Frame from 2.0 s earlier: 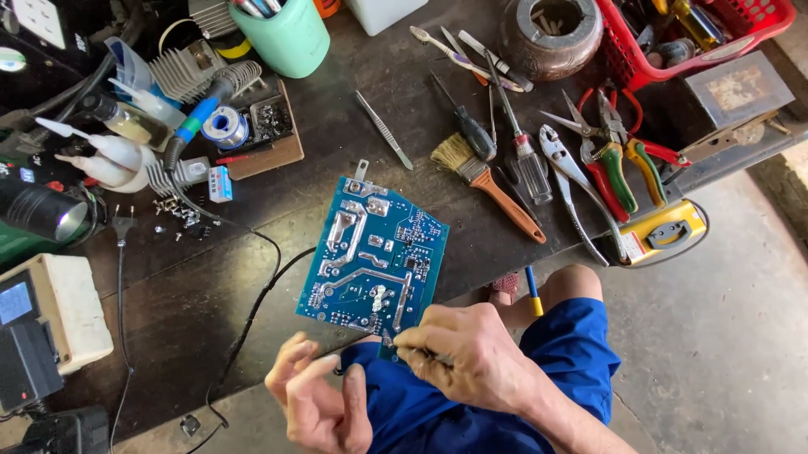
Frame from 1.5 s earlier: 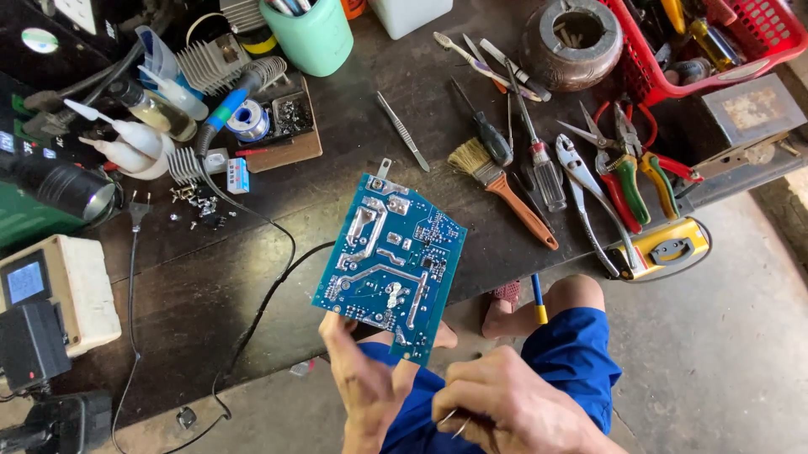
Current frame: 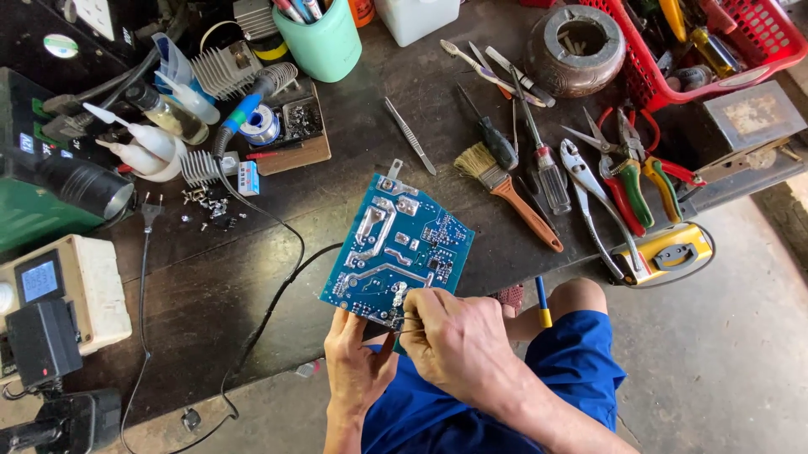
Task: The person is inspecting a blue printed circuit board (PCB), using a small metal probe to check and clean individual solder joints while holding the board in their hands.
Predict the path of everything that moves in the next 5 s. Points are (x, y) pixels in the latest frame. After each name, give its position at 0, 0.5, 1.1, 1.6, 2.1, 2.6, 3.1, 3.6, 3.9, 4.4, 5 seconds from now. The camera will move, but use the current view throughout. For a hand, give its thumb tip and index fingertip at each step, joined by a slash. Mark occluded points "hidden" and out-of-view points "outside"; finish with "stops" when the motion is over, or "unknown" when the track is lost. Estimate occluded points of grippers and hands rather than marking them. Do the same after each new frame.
curved metal tweezers (probe): (409, 324) (472, 336) (404, 301) (399, 298) (403, 293) (404, 292) hidden hidden hidden hidden (410, 287)
left hand: (387, 334)/(380, 291) (391, 334)/(369, 283) (420, 336)/(352, 282) (419, 337)/(353, 291) (413, 336)/(357, 279) (413, 339)/(358, 275) (406, 341)/(363, 268) (406, 342)/(366, 274) (408, 342)/(366, 277) (406, 342)/(367, 277) (408, 342)/(364, 271)
right hand: (418, 313)/(420, 322) (457, 351)/(444, 316) (405, 300)/(408, 297) (403, 299)/(402, 292) (408, 291)/(410, 291) (403, 292)/(408, 286) (402, 299)/(410, 285) (431, 274)/(433, 302) (421, 268)/(423, 304) (389, 279)/(423, 304) (415, 292)/(429, 280)

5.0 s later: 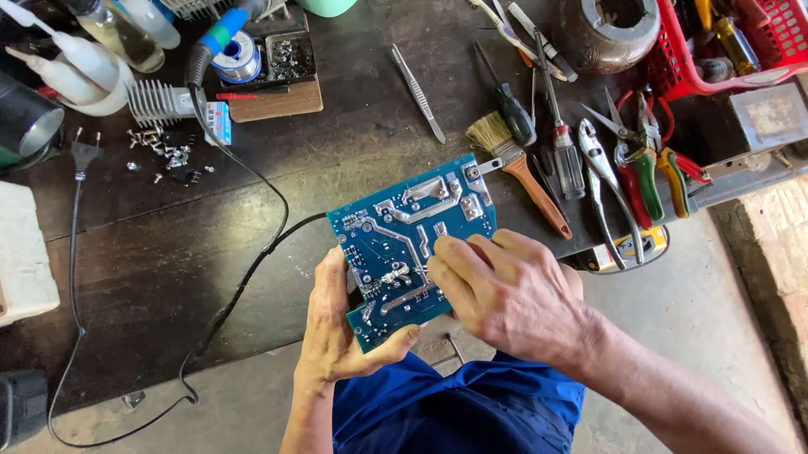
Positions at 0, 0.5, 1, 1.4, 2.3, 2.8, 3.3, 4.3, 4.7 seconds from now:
curved metal tweezers (probe): (425, 271) (407, 277) (413, 272) (411, 272) (415, 268) (411, 271) stops
right hand: (433, 278)/(446, 265) (430, 265)/(423, 268) (438, 259)/(436, 269) (446, 262)/(438, 274) (456, 264)/(449, 286) (459, 271)/(451, 295) (429, 268)/(429, 282) (453, 290)/(449, 298) (449, 304)/(444, 299)

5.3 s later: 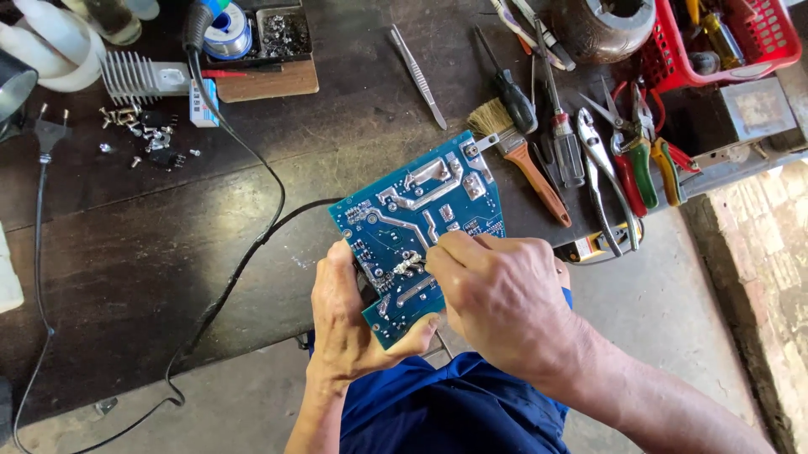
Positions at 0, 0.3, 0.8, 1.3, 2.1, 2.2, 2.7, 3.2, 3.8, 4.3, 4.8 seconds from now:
blue printed circuit board: (420, 235) (421, 233) (420, 234) (421, 235) (420, 237) (420, 238) (420, 237) (421, 237) (442, 234) (442, 234) (427, 231)
curved metal tweezers (probe): (422, 264) (415, 263) (415, 263) (415, 264) (433, 259) (432, 260) (422, 261) (442, 255) (444, 258) (445, 261) (436, 257)
left hand: (432, 318)/(368, 246) (435, 320)/(368, 244) (432, 314)/(372, 245) (434, 320)/(368, 245) (436, 320)/(366, 247) (435, 319)/(366, 246) (438, 322)/(369, 248) (438, 322)/(361, 245) (446, 345)/(377, 269) (436, 328)/(354, 271) (430, 324)/(369, 256)
right hand: (464, 273)/(458, 289) (466, 270)/(455, 289) (445, 263)/(458, 293) (454, 265)/(460, 281) (457, 254)/(451, 248) (455, 255)/(450, 249) (445, 259)/(439, 260) (488, 258)/(460, 273) (513, 356)/(508, 344) (459, 264)/(454, 257) (458, 244)/(479, 283)

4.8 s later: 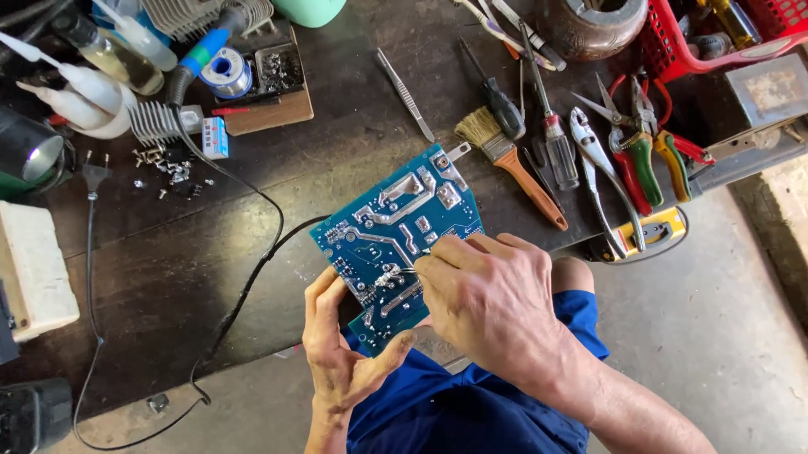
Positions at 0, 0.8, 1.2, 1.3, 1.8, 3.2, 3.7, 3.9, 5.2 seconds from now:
blue printed circuit board: (401, 246) (402, 248) (398, 249) (398, 249) (397, 245) (385, 250) stops
curved metal tweezers (probe): (409, 270) hidden hidden hidden (387, 248) (380, 247) (373, 246) (376, 246) (382, 247)
left hand: (408, 334)/(352, 270) (411, 331)/(355, 268) (389, 326)/(362, 250) (373, 321)/(359, 240) (351, 304)/(331, 221) (367, 289)/(342, 219) (365, 285)/(342, 218) stops
right hand: (430, 257)/(450, 294) (435, 349)/(438, 332) (437, 263)/(411, 251) (411, 266)/(407, 245) (397, 249)/(392, 235) (386, 248)/(387, 242) (385, 243)/(383, 250) (392, 242)/(403, 259) (390, 242)/(406, 255)

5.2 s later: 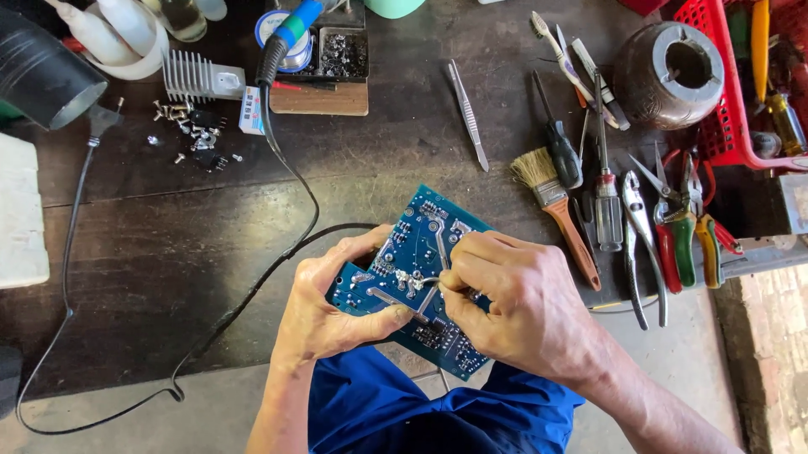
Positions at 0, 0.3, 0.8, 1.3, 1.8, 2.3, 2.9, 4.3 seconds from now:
blue printed circuit board: (434, 281) (435, 281) (436, 282) (435, 281) (436, 281) (434, 282) (402, 284) (426, 227)
curved metal tweezers (probe): (437, 281) (435, 278) (435, 282) (433, 281) (433, 281) (436, 282) (577, 245) (561, 251)
left hand: (408, 315)/(392, 235) (409, 314)/(394, 236) (411, 315)/(394, 235) (411, 313)/(392, 234) (410, 313)/(392, 236) (410, 313)/(393, 237) (359, 303)/(351, 233) (413, 310)/(337, 190)
right hand: (446, 277)/(464, 297) (445, 276)/(460, 298) (449, 277)/(464, 299) (444, 277)/(461, 301) (444, 280)/(461, 303) (450, 277)/(467, 303) (551, 241)/(552, 236) (510, 350)/(515, 327)

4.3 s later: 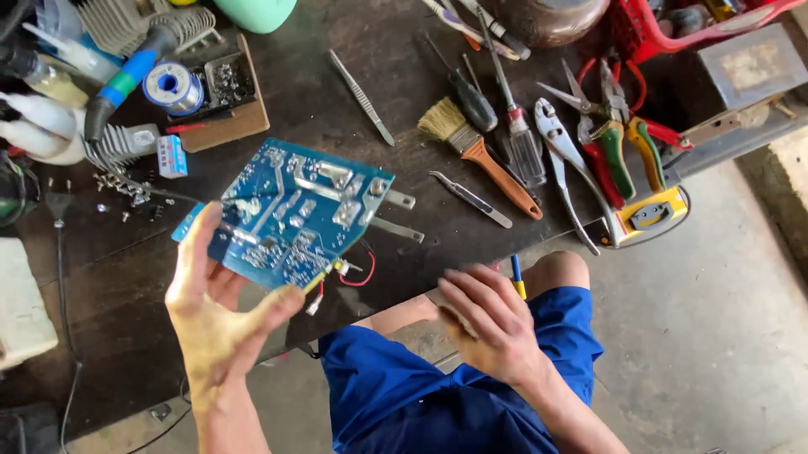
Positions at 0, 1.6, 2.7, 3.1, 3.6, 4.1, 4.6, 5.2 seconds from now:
blue printed circuit board: (293, 217) (347, 239) (347, 239) (352, 243) (334, 257) (336, 251) stops
left hand: (294, 294)/(218, 205) (468, 406)/(473, 417) outside (297, 310)/(228, 264) (304, 293)/(230, 244) (306, 287)/(231, 239) stops
right hand: (441, 308)/(440, 285) (513, 361)/(511, 363) (575, 324)/(580, 316) (390, 292)/(381, 281) (312, 270)/(313, 266) (297, 263)/(300, 260) (308, 260)/(312, 251) (309, 265)/(311, 255)

